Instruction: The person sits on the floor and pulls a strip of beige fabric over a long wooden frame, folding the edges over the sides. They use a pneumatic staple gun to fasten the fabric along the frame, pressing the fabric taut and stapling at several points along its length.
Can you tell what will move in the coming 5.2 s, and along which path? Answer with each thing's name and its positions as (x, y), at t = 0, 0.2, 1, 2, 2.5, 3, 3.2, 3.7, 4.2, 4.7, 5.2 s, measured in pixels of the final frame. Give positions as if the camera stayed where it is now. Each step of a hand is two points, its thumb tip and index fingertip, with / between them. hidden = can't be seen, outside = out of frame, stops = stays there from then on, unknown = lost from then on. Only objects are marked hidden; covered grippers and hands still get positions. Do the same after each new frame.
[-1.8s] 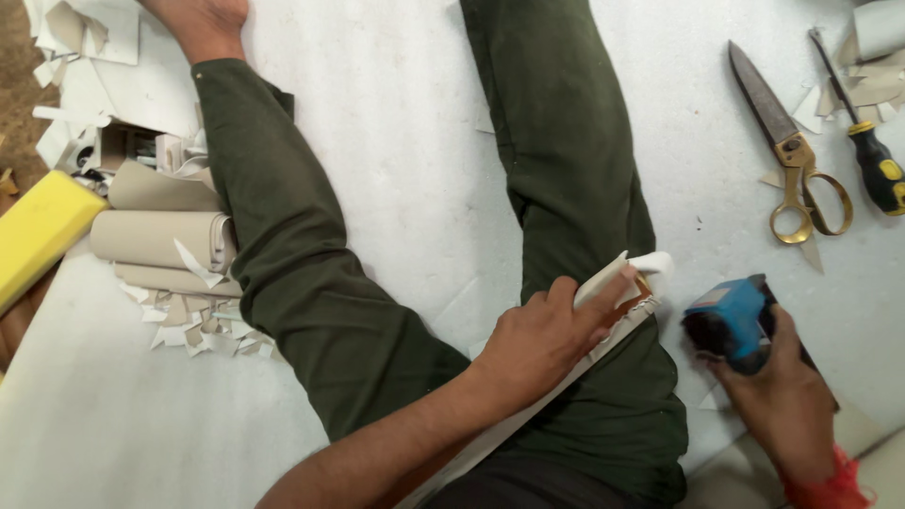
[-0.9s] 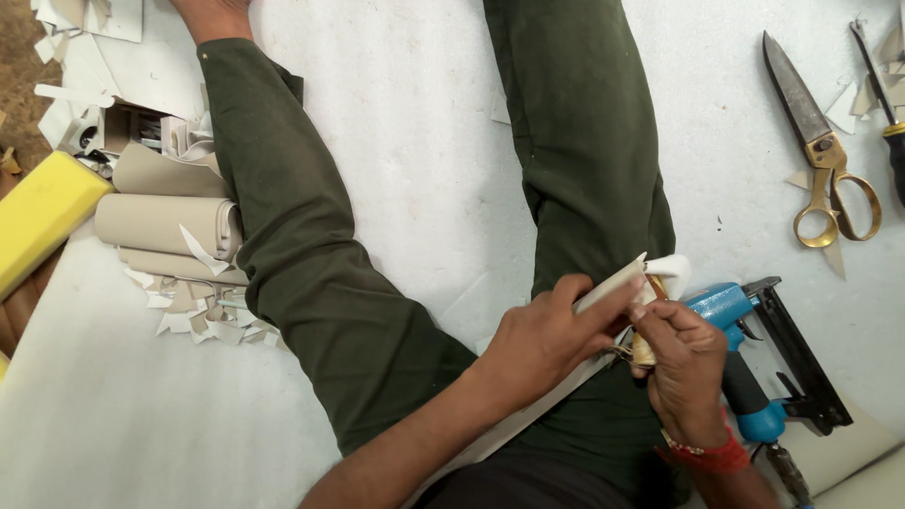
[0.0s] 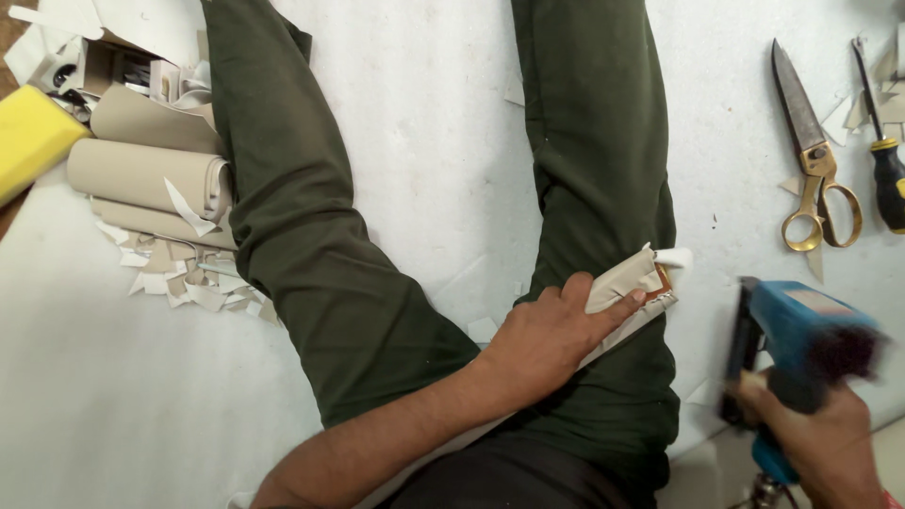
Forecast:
blue pneumatic staple gun: (795, 351) (731, 370) (782, 389) (710, 308) stops
long wooden frame wrapped in beige fabric: (506, 407) (504, 407) (504, 407) (427, 262) (449, 271) (448, 268) (467, 257) (462, 264) (454, 276) (450, 263) (451, 266)
left hand: (586, 333)/(643, 290) (590, 332)/(637, 293) (595, 331)/(640, 290) (435, 281)/(394, 199) (457, 290)/(438, 205) (448, 214)/(431, 176) (458, 144)/(488, 165) (455, 127)/(477, 118) (476, 149)/(462, 104) (473, 122)/(459, 81) (495, 124)/(457, 69)
right hand: (740, 388)/(763, 381) (697, 427)/(716, 410) (709, 418)/(746, 391) (463, 179)/(455, 174) (474, 142)/(481, 175) (482, 110)/(460, 156) (492, 114)/(463, 154) (484, 122)/(461, 160) (487, 120)/(469, 164) (476, 122)/(459, 163) (469, 124)/(451, 166)

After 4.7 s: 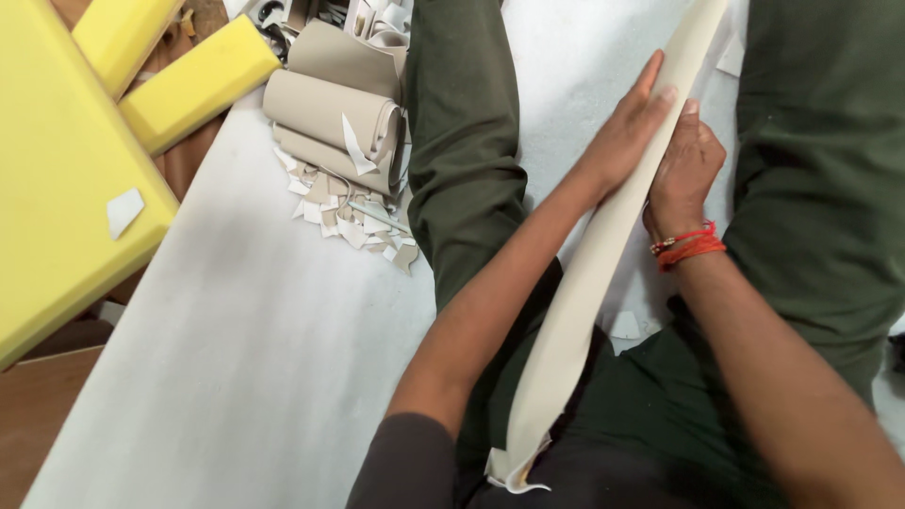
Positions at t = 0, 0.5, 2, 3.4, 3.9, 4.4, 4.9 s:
long wooden frame wrapped in beige fabric: (611, 233) (614, 237) (628, 123) (590, 178) (586, 180) (588, 164) (587, 161)
left hand: (679, 81)/(664, 36) (710, 84)/(664, 22) (633, 100)/(659, 52) (615, 122)/(615, 65) (612, 122)/(612, 66) (602, 119)/(602, 67) (597, 121)/(598, 68)
right hand: (703, 75)/(663, 123) (699, 75)/(655, 124) (629, 109)/(616, 133) (620, 124)/(613, 143) (620, 124)/(611, 141) stops

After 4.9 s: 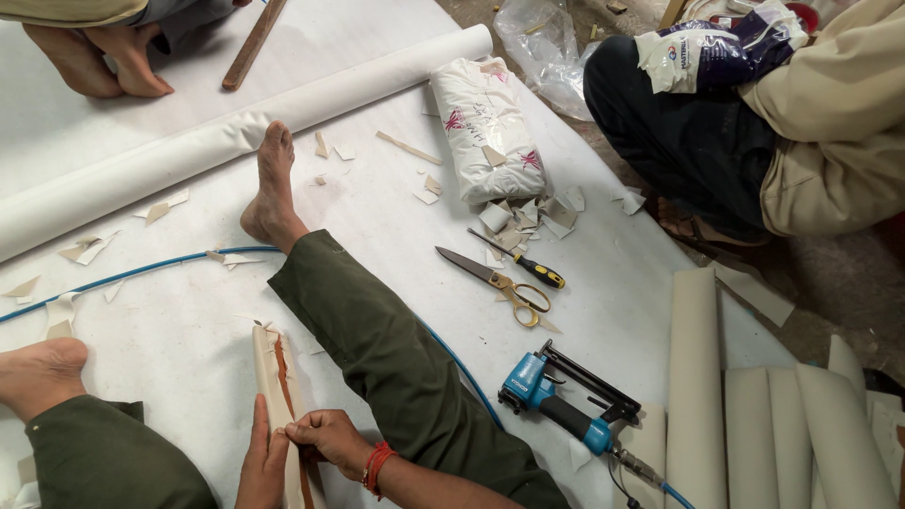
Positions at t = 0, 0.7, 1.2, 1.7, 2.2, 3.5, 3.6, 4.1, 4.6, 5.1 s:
blue pneumatic staple gun: (566, 402) (566, 402) (566, 402) (566, 402) (566, 402) (566, 402) (566, 402) (559, 370) (615, 354) (583, 399)
long wooden frame wrapped in beige fabric: (293, 458) (294, 463) (292, 472) (300, 498) (316, 498) (323, 505) (325, 507) (361, 464) (436, 498) (430, 487)
left hand: (280, 428)/(259, 397) (280, 426)/(259, 398) (278, 428)/(258, 396) (291, 423)/(264, 390) (301, 422)/(269, 399) (300, 421)/(267, 395) (303, 424)/(269, 398) (335, 439)/(319, 383) (431, 441)/(415, 384) (432, 450)/(413, 382)
right hand: (287, 424)/(292, 438) (285, 424)/(291, 438) (278, 424)/(287, 440) (285, 429)/(276, 445) (283, 421)/(292, 433) (303, 422)/(306, 432) (301, 423)/(304, 434) (515, 379)/(524, 367) (582, 391)/(589, 355) (578, 461)/(569, 443)

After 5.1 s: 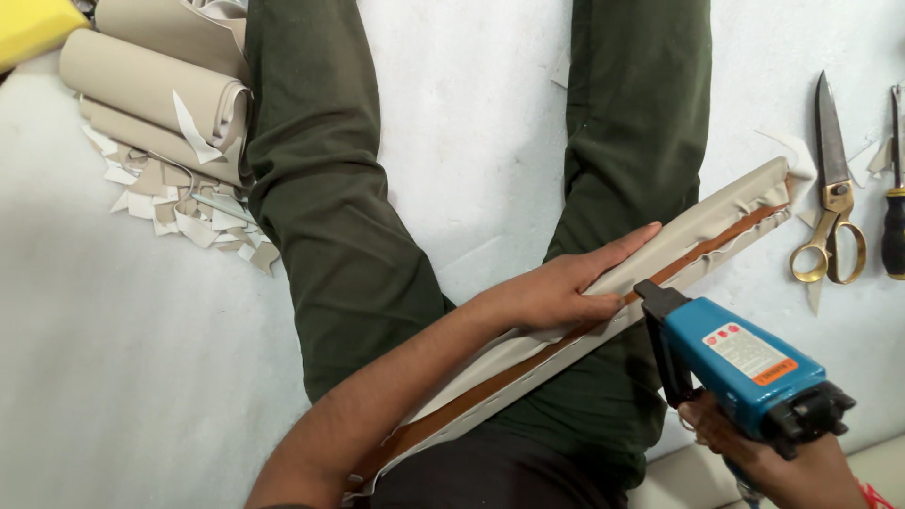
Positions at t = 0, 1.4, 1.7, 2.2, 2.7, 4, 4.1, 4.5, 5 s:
blue pneumatic staple gun: (735, 365) (813, 376) (738, 325) (687, 332) stops
long wooden frame wrapped in beige fabric: (580, 328) (583, 315) (461, 222) (448, 239) (464, 245) (466, 245) (464, 244) (474, 235) (471, 239)
left hand: (615, 306)/(654, 221) (604, 291)/(639, 211) (487, 119)/(467, 43) (463, 249)/(435, 159) (464, 260)/(446, 171) (484, 225)/(463, 144) (481, 225)/(465, 144) (483, 91)/(517, 117) (487, 165)/(473, 105)
right hand: (707, 426)/(706, 400) (762, 414)/(790, 387) (706, 338)/(733, 316) (533, 228)/(522, 218) (485, 174)/(486, 187) (486, 174)/(494, 192) (486, 174)/(494, 194) (490, 174)/(496, 191) (492, 187)/(491, 195)

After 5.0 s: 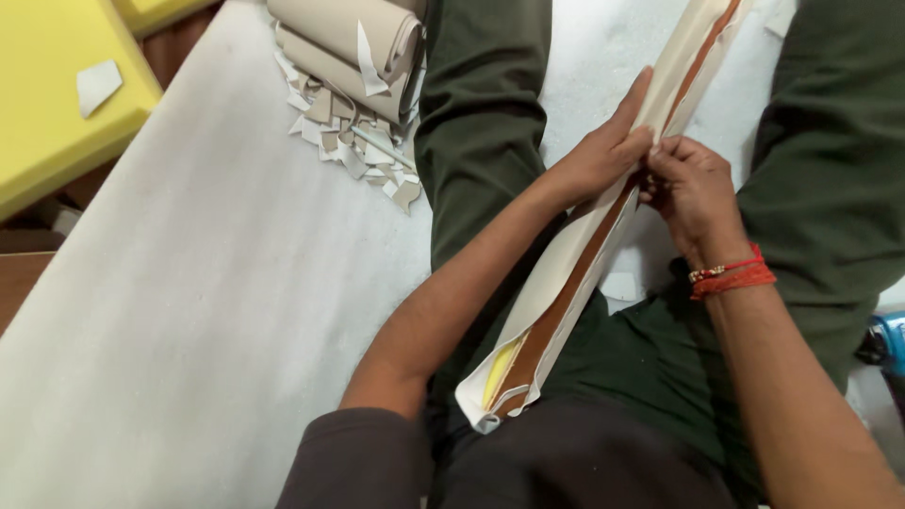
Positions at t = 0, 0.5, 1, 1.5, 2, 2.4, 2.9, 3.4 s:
blue pneumatic staple gun: (884, 344) (904, 330) outside outside outside outside outside outside
long wooden frame wrapped in beige fabric: (615, 205) (610, 208) (766, 281) (782, 278) (798, 275) (807, 273) (806, 272) (672, 204)
left hand: (654, 126)/(649, 59) (644, 142)/(646, 73) (813, 256)/(879, 166) (811, 264)/(866, 170) (812, 274)/(868, 170) (816, 284)/(872, 157) (801, 284)/(873, 144) (686, 188)/(710, 74)
right hand: (653, 151)/(651, 160) outside outside (876, 395)/outside (880, 383)/outside (879, 395)/outside (848, 409)/(887, 397) outside

